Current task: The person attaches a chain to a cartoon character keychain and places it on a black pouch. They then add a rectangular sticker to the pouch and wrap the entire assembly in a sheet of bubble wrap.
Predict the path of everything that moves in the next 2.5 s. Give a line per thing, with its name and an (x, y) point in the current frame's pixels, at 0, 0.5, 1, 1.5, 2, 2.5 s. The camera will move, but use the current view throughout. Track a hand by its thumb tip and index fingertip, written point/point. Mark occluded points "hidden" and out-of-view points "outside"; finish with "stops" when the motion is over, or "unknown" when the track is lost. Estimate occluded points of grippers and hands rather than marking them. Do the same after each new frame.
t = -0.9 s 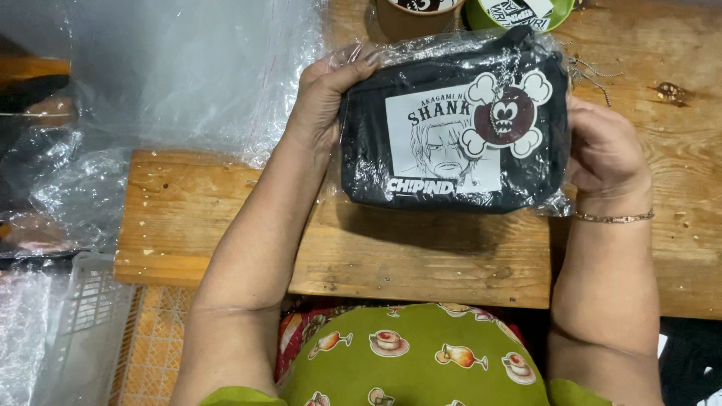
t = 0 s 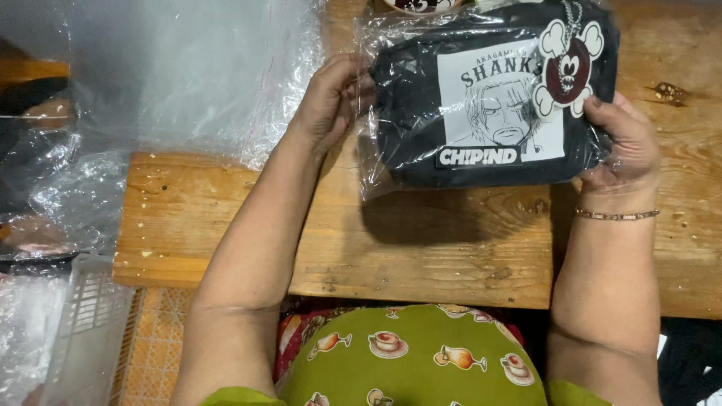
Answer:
black pouch with keychain in clear plastic bag: (492, 99) (474, 95) (437, 132) (443, 133) stops
left hand: (368, 64)/(366, 62) (382, 96)/(379, 95) (348, 107)/(353, 87) (354, 123)/(359, 107) (345, 145)/(348, 143) (400, 92)/(389, 87)
right hand: (587, 104)/(578, 76) (555, 92)/(549, 95) (507, 142)/(530, 130) (379, 185)/(388, 124) (390, 158)/(388, 122) (427, 136)/(440, 76)

